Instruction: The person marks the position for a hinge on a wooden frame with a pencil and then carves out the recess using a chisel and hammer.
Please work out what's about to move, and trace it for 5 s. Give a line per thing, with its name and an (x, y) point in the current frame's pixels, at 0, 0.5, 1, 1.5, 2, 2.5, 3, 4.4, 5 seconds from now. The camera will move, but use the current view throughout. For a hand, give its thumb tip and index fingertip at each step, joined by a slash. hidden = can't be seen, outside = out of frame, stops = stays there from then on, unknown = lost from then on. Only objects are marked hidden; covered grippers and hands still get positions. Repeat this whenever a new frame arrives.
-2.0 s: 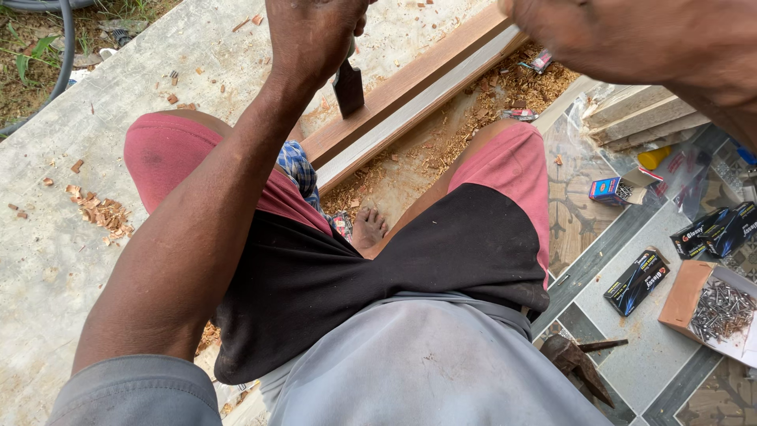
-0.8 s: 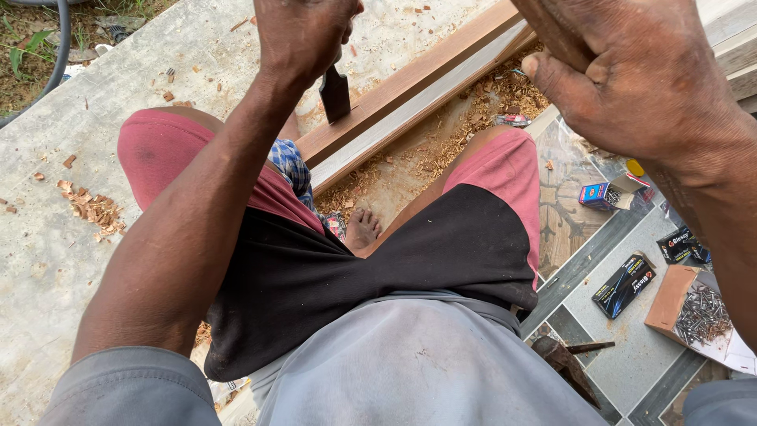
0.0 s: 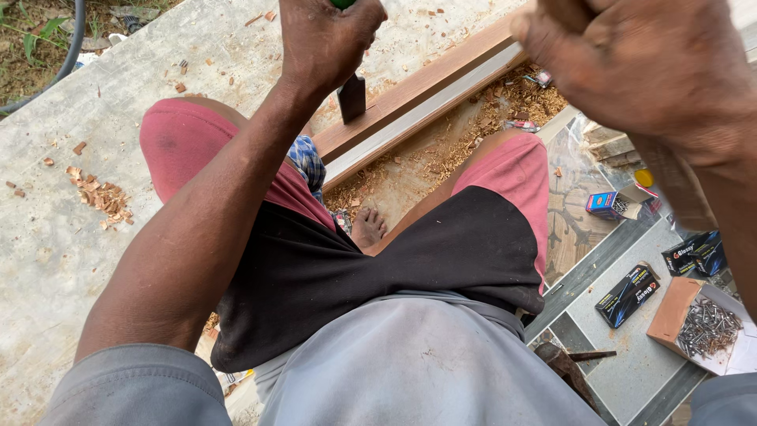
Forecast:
green-handled chisel: (349, 69) (341, 65) (332, 68) (329, 72) (328, 72) (315, 80) (321, 78) stops
wooden-handled hammer: (574, 18) (508, 44) (634, 8) (581, 5) (489, 51) (504, 51) (457, 51) (542, 23) (524, 20)
left hand: (369, 1)/(368, 18) (361, 5)/(359, 9) (349, 8)/(353, 18) (349, 16)/(344, 21) (349, 15)/(344, 15) (330, 15)/(333, 22) (339, 18)/(336, 29) (328, 6)/(331, 19) (331, 13)/(330, 16)
right hand: (506, 69)/outside (505, 83)/outside (547, 61)/outside (497, 62)/outside (485, 86)/outside (497, 84)/outside (490, 59)/outside (505, 46)/(521, 20) (492, 43)/outside

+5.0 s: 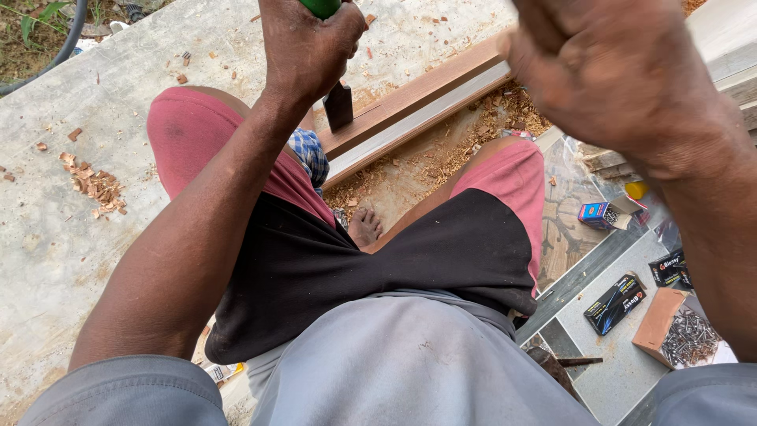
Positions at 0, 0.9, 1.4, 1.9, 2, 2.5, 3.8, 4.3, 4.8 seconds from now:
green-handled chisel: (332, 71) (329, 72) (330, 61) (331, 60) (333, 62) (339, 64) (331, 73) (312, 52) (302, 44)
wooden-handled hammer: (546, 30) (506, 60) (545, 69) (531, 72) (529, 73) (514, 76) (547, 24) (432, 44) (472, 44)
left hand: (349, 10)/(348, 13) outside/(332, 4) (332, 1)/outside (338, 1)/(338, 1) (344, 1)/(345, 2) (351, 3)/(355, 9) (346, 16)/(347, 28) (333, 22)/outside (326, 18)/(316, 5)
right hand: (512, 50)/outside (510, 92)/outside (531, 99)/outside (523, 108)/(518, 9) (521, 109)/(517, 11) (508, 108)/(500, 16) (509, 58)/outside (456, 85)/outside (475, 100)/outside

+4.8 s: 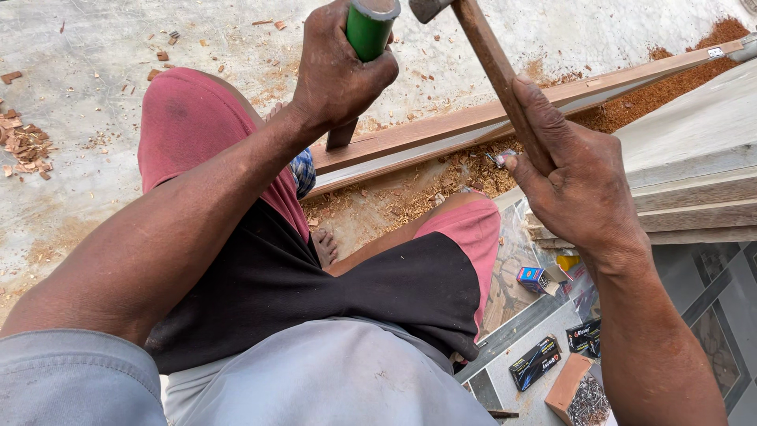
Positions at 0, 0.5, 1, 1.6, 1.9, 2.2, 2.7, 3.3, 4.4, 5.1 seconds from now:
green-handled chisel: (360, 69) (350, 73) (376, 76) (372, 127) (417, 121) (380, 122) (374, 128) (373, 131) hidden (391, 108)
wooden-handled hammer: (518, 116) (517, 221) (475, 276) (463, 278) (462, 274) (462, 274) (461, 275) (461, 275) (461, 274) (622, 174)
left hand: (389, 55)/(384, 41) (391, 28)/(378, 32) (433, 87)/(424, 79) (439, 93)/(450, 77) (476, 122)/(472, 88) (449, 89)/(456, 80) (443, 94)/(450, 85) (438, 97)/(449, 85) unknown
right hand: (504, 161)/(523, 72) (493, 235)/(528, 182) (461, 292)/(482, 259) (450, 293)/(469, 262) (450, 292)/(469, 262) (450, 293)/(469, 262) (448, 292)/(467, 261) (448, 292)/(466, 261) (446, 292)/(465, 261) (543, 197)/(589, 123)

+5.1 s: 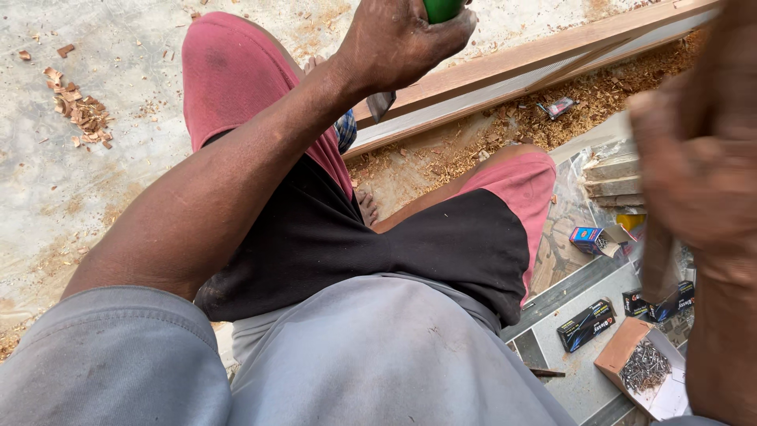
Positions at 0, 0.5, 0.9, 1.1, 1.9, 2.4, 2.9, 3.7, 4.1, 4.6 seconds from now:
green-handled chisel: (413, 50) (414, 51) (430, 44) (427, 50) (447, 60) (450, 55) (430, 45) (425, 46) (415, 45) (424, 41)
wooden-handled hammer: (698, 95) (618, 97) (647, 127) (610, 175) (730, 165) (711, 154) (689, 155) (603, 196) (589, 203) (578, 203)
left hand: (467, 22)/(446, 23) (461, 28)/(450, 14) (468, 31)/(463, 3) (478, 25)/(461, 22) (505, 35)/(483, 25) (496, 42)/(473, 30) (482, 26)/outside (472, 33)/(458, 7) (454, 30)/(442, 16) (456, 31)/(451, 12)
right hand: (593, 135)/(657, 31) (587, 139)/(615, 35) (597, 163)/(674, 83) (576, 190)/(631, 128) (631, 165)/(710, 90) (589, 156)/(650, 75) (637, 168)/(726, 109) (573, 202)/(632, 149) (562, 208)/(613, 157) (550, 209)/(597, 157)

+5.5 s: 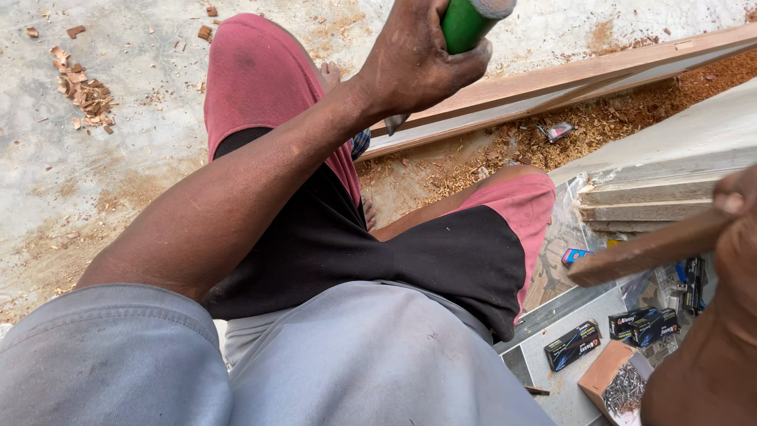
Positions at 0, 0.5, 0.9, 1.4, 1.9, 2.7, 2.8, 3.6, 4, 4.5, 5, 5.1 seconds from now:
green-handled chisel: (441, 57) (435, 63) (490, 59) (459, 62) (460, 63) (481, 73) (481, 74) (480, 78) (476, 80) stops
wooden-handled hammer: (710, 225) (577, 129) (598, 224) (559, 260) (548, 267) (717, 212) (711, 227) (627, 183) (612, 185) (675, 169) (600, 183) (609, 171)
left hand: (477, 46)/(480, 1) (481, 55)/(482, 17) (522, 69)/(532, 23) (504, 50)/(500, 13) (502, 48)/(493, 23) (523, 62)/(522, 35) (524, 63)/(524, 35) (527, 71)/(517, 51) (531, 79)/(520, 69) (528, 81)/(515, 80) (523, 85)/(522, 53) (526, 82)/(521, 59)
right hand: (622, 185)/(702, 90) (575, 191)/(613, 99) (566, 230)/(624, 169) (536, 257)/(582, 214) (527, 260)/(567, 217) (655, 193)/(747, 161) (646, 181)/(735, 138) (606, 186)/(668, 118) (595, 189)/(636, 123) (632, 169)/(672, 124) (573, 187)/(611, 115) (575, 185)/(619, 117)

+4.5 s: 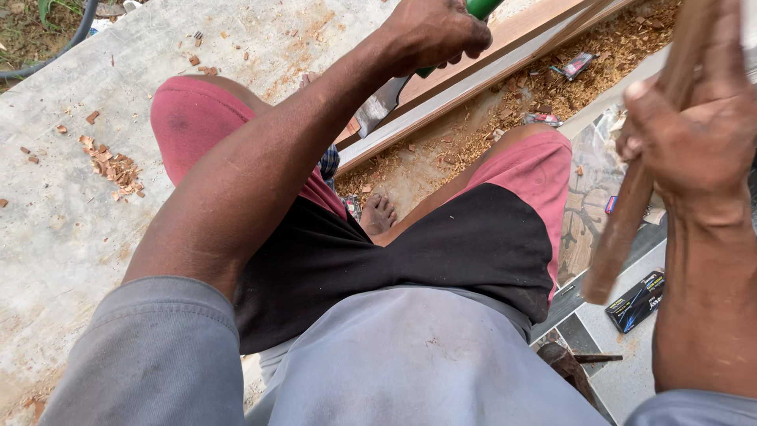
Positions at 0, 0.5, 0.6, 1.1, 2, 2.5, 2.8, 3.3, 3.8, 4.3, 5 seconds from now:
green-handled chisel: (423, 67) (427, 66) (423, 68) (314, 68) (372, 62) (367, 52) (365, 52) (378, 51) (369, 59) (360, 63) (388, 39)
wooden-handled hammer: (668, 101) (580, 139) (588, 124) (574, 210) (532, 226) (532, 227) (533, 226) (534, 223) (621, 148) (627, 95) (578, 224)
left hand: (480, 46)/(468, 49) (474, 52)/(467, 17) (475, 50)/(466, 25) (348, 12)/(352, 7) (405, 52)/(402, 28) (402, 36)/(391, 0) (401, 38)/(390, 1) (415, 43)/(407, 0) (401, 54)/(397, 9) (389, 55)/(385, 27) (427, 37)/(419, 16)
right hand: (617, 113)/(653, 49) (552, 151)/(575, 60) (554, 147)/(584, 60) (549, 203)/(588, 147) (510, 224)/(535, 173) (508, 223)/(534, 174) (510, 223)/(536, 173) (510, 222)/(536, 173) (569, 172)/(628, 107) (571, 133)/(618, 41) (548, 228)/(589, 170)

